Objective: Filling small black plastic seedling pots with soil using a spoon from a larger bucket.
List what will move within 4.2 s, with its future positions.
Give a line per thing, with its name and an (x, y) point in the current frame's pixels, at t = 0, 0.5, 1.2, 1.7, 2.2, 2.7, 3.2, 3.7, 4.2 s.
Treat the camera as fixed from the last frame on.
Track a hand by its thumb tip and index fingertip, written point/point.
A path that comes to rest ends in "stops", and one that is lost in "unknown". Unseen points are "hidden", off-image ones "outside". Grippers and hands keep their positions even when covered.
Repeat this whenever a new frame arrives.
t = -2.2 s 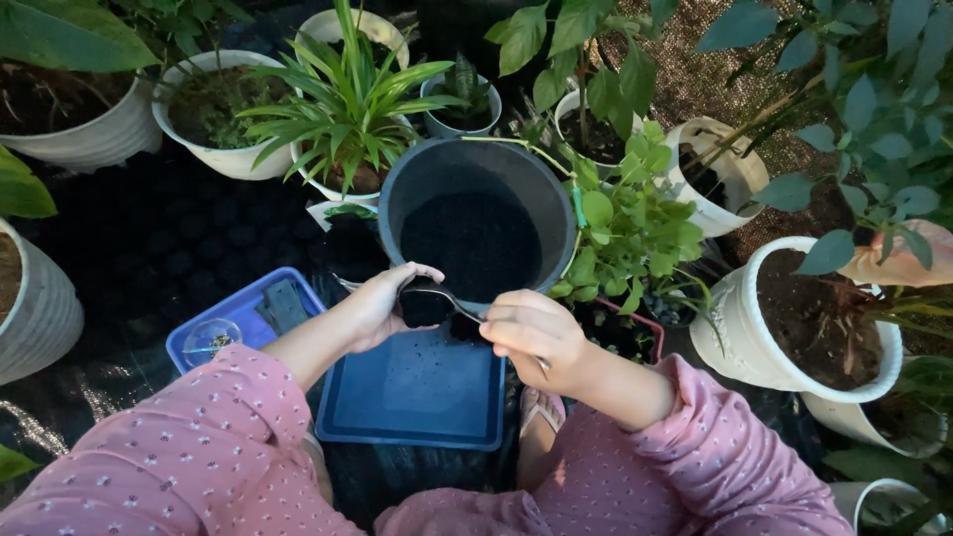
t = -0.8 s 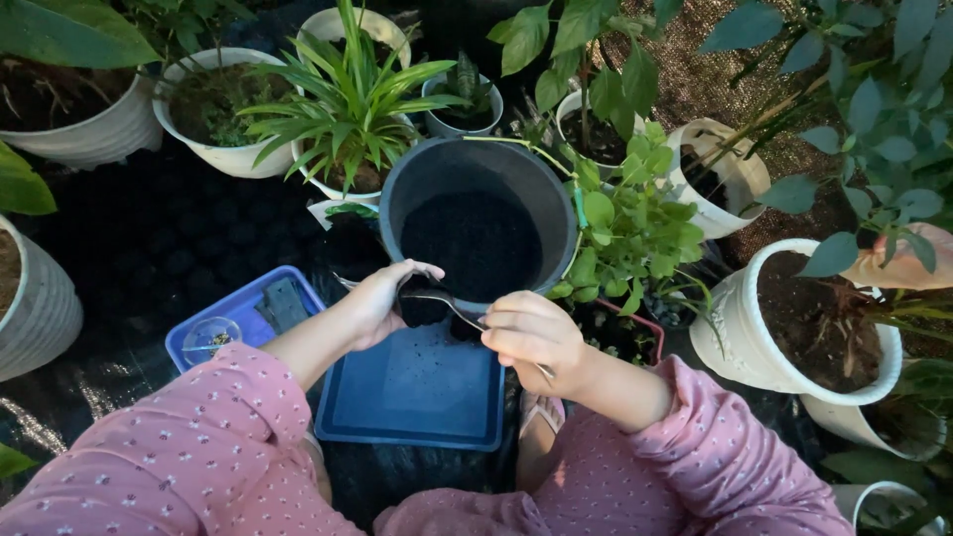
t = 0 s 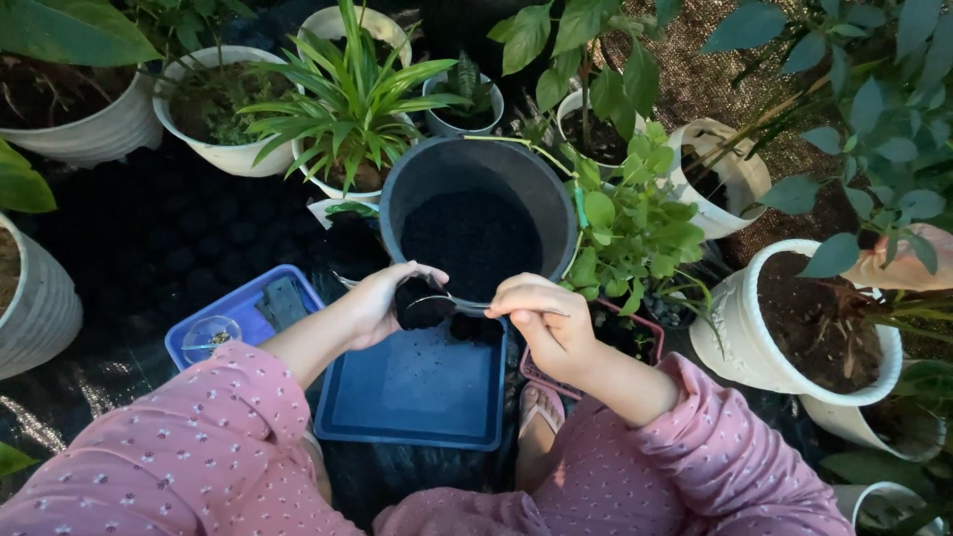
metal spoon: (474, 305) (471, 306) (463, 313) (490, 300) (492, 276) (485, 300) (489, 284) (559, 192) (532, 239)
small black seedling pot: (420, 304) (422, 306) (424, 307) (422, 300) (417, 291) (412, 277) (421, 265) (456, 248) (453, 280)
left hand: (413, 264)/(444, 273) (414, 263)/(443, 273) (414, 264)/(447, 274) (410, 259)/(445, 268) (406, 255)/(441, 257) (390, 249)/(424, 240) (400, 242)/(427, 227) (421, 226)/(444, 225) (435, 248)/(461, 248)
right hand: (515, 307)/(493, 309) (509, 316)/(487, 314) (494, 344)/(478, 329) (529, 307)/(506, 303) (533, 268)/(512, 275) (496, 317)/(501, 303) (496, 297)/(503, 293) (630, 192)/(598, 191) (586, 213)/(554, 230)

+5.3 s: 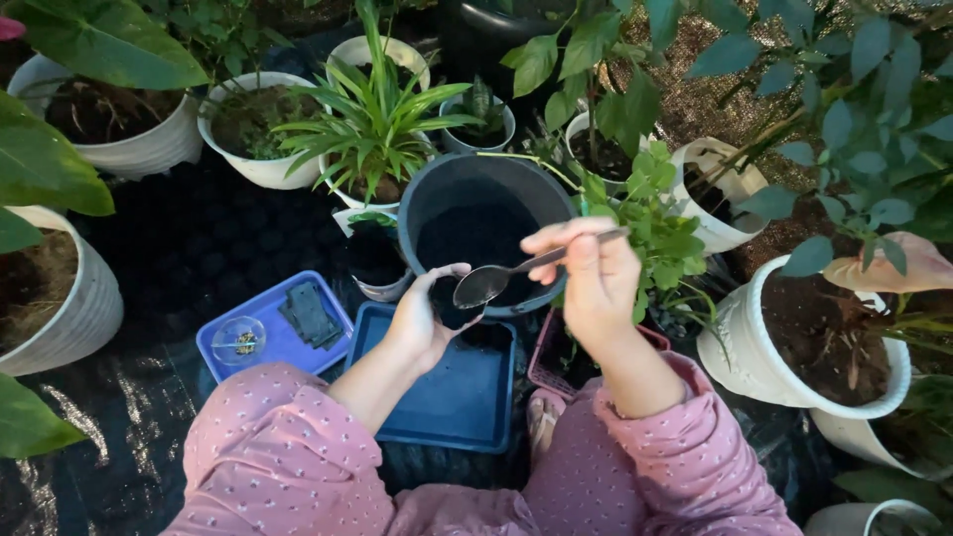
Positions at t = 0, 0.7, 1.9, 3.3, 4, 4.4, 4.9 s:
metal spoon: (533, 262) (498, 275) (478, 288) (506, 257) (511, 250) (529, 237) (545, 198)
small black seedling pot: (454, 302) (453, 297) (432, 271) (459, 300) (459, 300) (447, 292) (434, 268)
left hand: (436, 270)/(468, 266) (427, 268)/(456, 258) (393, 262)/(417, 236) (435, 271)/(465, 267) (439, 269)/(463, 272) (415, 258)/(455, 265) (400, 255)/(428, 249)
right hand: (591, 239)/(560, 245) (533, 256)/(514, 253) (486, 303)/(507, 306) (558, 216)/(544, 219) (575, 196)/(557, 202) (601, 188)/(583, 193) (608, 170)/(593, 174)

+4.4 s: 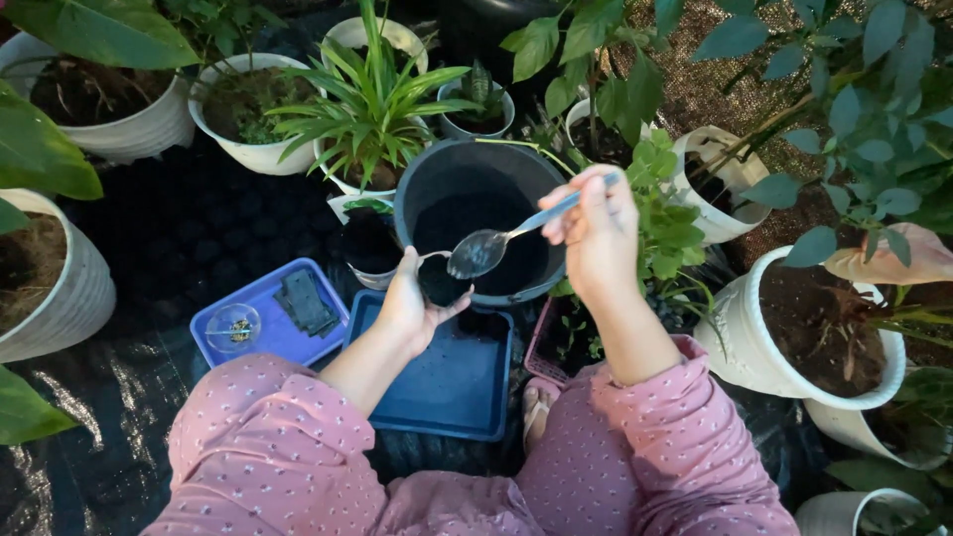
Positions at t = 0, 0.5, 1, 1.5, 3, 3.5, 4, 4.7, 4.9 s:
metal spoon: (527, 225) (543, 185) hidden hidden (499, 247) (510, 228) (548, 189) (478, 245) (479, 252)
small black seedling pot: (442, 280) (429, 256) (432, 262) (438, 264) (436, 257) (430, 262) (425, 257) (438, 253) (438, 252)
left hand: (410, 245)/(451, 252) (395, 241)/(423, 236) (402, 238)/(423, 232) (413, 240)/(426, 233) (406, 231)/(424, 226) (404, 234)/(424, 230) (390, 237)/(414, 229) (405, 236)/(428, 232) (406, 234)/(433, 237)
right hand: (602, 175)/(583, 180) (609, 157)/(593, 160) (489, 200)/(491, 206) (471, 233)/(468, 240) (524, 219)/(511, 229) (546, 194)/(528, 208) (624, 157)/(589, 166) (492, 267)/(488, 259) (500, 295)/(490, 270)

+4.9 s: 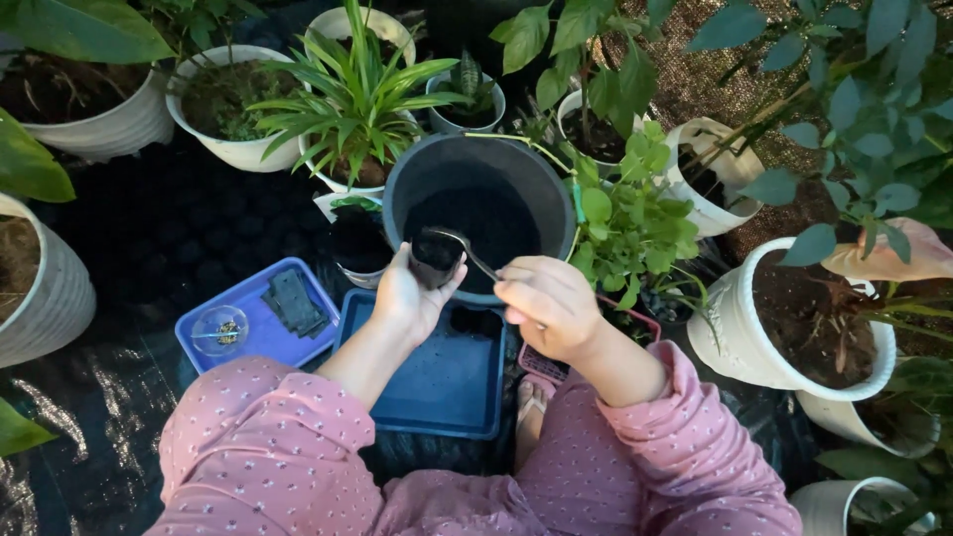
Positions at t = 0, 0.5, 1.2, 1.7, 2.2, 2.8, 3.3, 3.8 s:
metal spoon: (481, 264) (505, 251) (509, 243) (518, 240) (524, 227) (526, 216) hidden hidden
small black seedling pot: (435, 258) (443, 268) (446, 278) (447, 279) (430, 260) (421, 241) stops
left hand: (402, 239)/(429, 242) (414, 240)/(442, 237) (430, 245)/(451, 241) (426, 252)/(451, 244) (408, 233)/(419, 224) (391, 222)/(401, 213) (390, 224)/(401, 214) (384, 226)/(394, 215)
right hand: (504, 307)/(492, 281) (564, 243)/(536, 248) (572, 209)/(543, 221) (587, 206)/(554, 220) (604, 198)/(570, 209) (611, 202)/(578, 208) (482, 260)/(481, 264) (449, 288)/(452, 233)

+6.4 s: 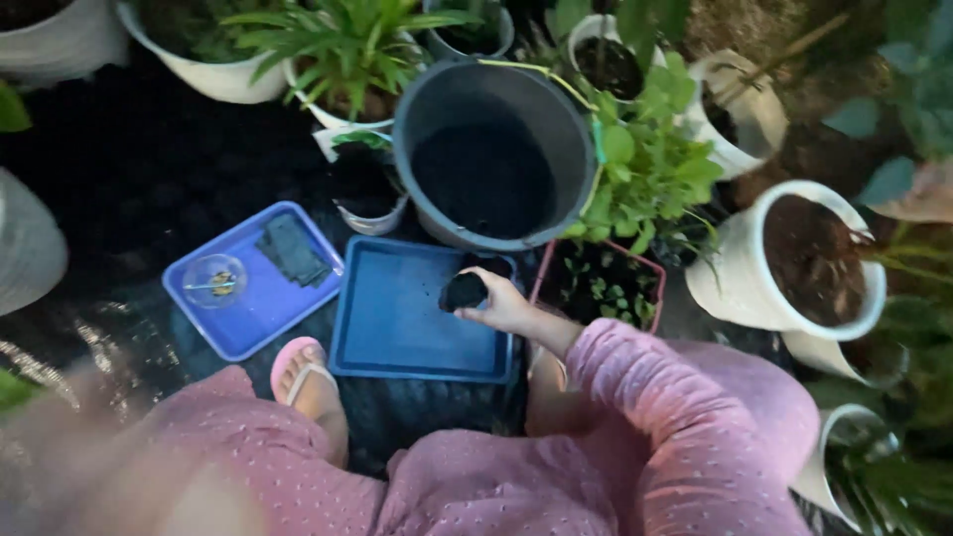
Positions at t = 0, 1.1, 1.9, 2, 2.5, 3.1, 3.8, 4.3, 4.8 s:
small black seedling pot: (463, 292) (422, 279) (433, 281) (434, 281) stops
small black seedling pot: hidden (289, 220) hidden hidden hidden (284, 252) (275, 253) (294, 181) (468, 239)
right hand: (457, 314)/(457, 277) (423, 295)/(414, 272) (419, 292)/(413, 277) (408, 304)/(404, 291) (375, 316)/(370, 306) (385, 315)/(375, 303) (389, 324)/(374, 316) (396, 273)/(385, 269) (495, 217)/(489, 184)

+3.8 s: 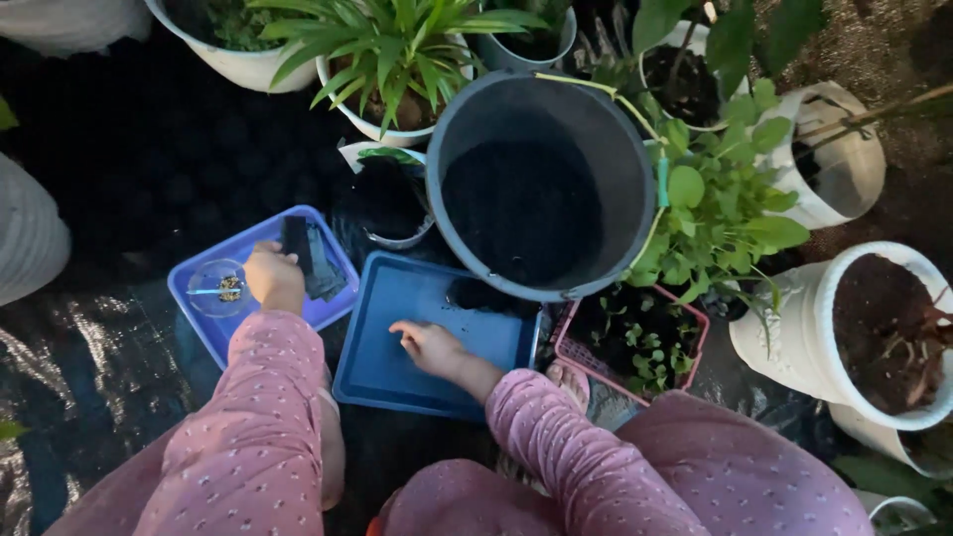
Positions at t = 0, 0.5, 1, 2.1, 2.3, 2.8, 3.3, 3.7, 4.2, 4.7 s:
small black seedling pot: (296, 243) (322, 187) (509, 325) (535, 342) (536, 365) (522, 375) (512, 373) (497, 368) (518, 396) (492, 380)
left hand: (292, 261)/(279, 255) (310, 211)/(301, 190) (481, 335)/(478, 312) (505, 342)/(496, 330) (524, 353)/(516, 330) (501, 369)/(517, 338) (484, 350)/(504, 322) (478, 357)/(501, 319) (504, 446)/(486, 402) (454, 406)/(456, 398)
right hand: (405, 342)/(390, 331) (419, 316)/(407, 309) (546, 309)/(547, 270) (596, 327)/(584, 327) (562, 361)/(564, 368) (552, 378)/(556, 381) (528, 410)/(546, 400) (519, 376)/(520, 380) (536, 404)/(532, 405) (518, 391)/(515, 398)

